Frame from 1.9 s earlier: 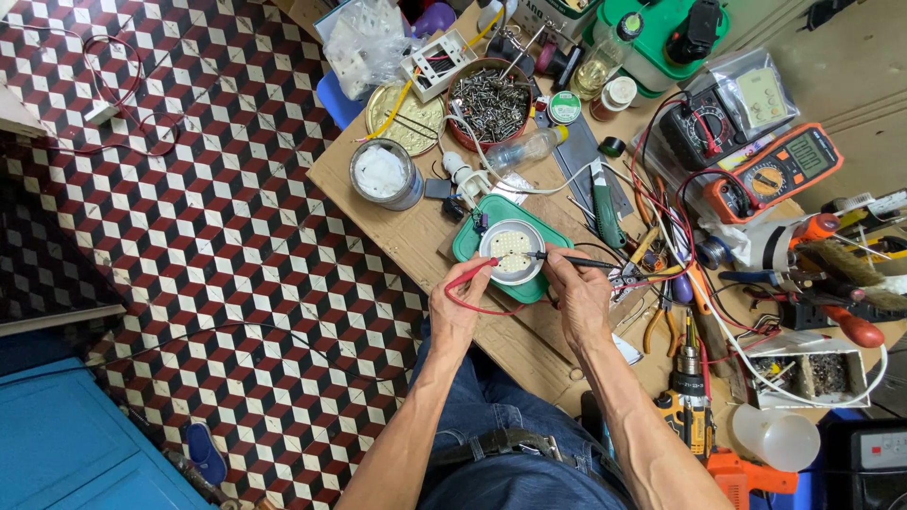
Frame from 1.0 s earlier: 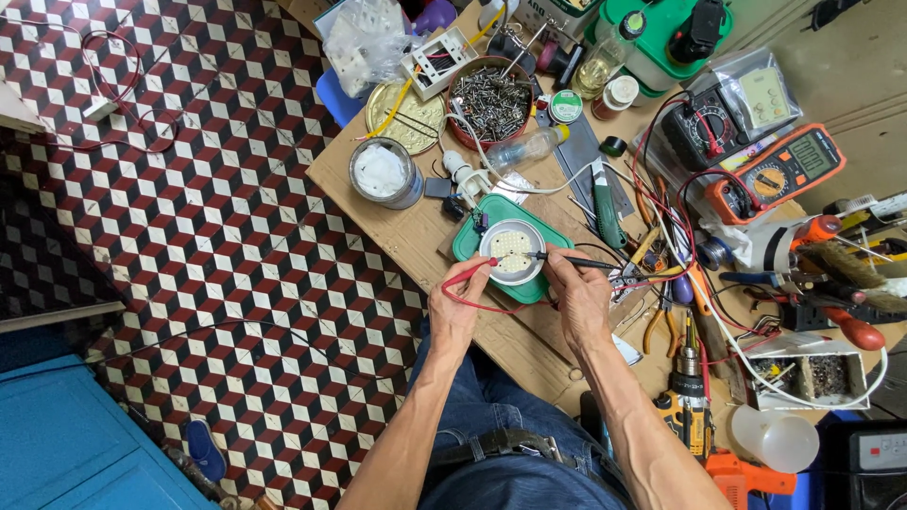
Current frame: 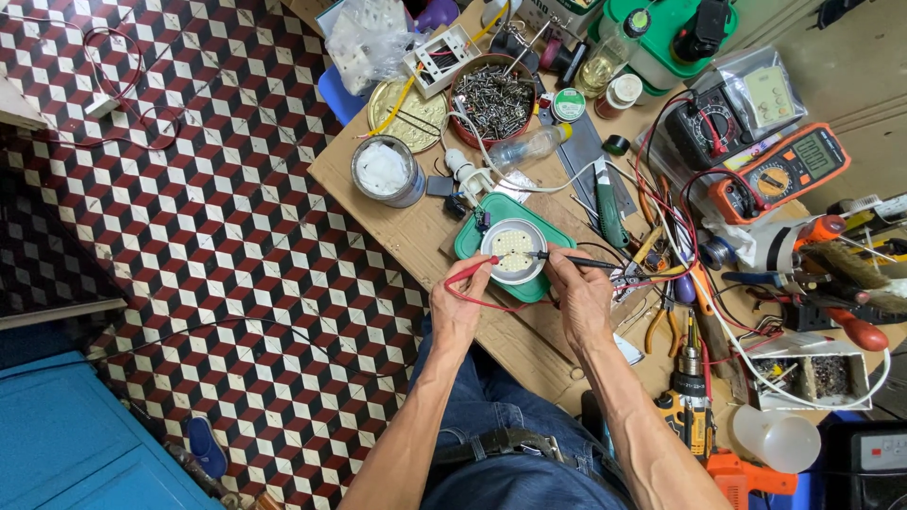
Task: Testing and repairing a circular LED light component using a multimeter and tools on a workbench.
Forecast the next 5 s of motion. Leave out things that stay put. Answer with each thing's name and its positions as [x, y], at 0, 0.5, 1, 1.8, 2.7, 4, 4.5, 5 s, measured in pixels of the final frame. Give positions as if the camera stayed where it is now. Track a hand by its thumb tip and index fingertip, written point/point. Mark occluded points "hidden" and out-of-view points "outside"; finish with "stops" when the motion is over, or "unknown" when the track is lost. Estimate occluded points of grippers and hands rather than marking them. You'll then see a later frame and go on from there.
right hand: [557, 256]/[551, 250] [551, 258]/[547, 251] [551, 259]/[547, 252] [551, 259]/[548, 250] [550, 257]/[546, 250] [547, 259]/[545, 253] [545, 265]/[544, 260] [542, 268]/[541, 263]

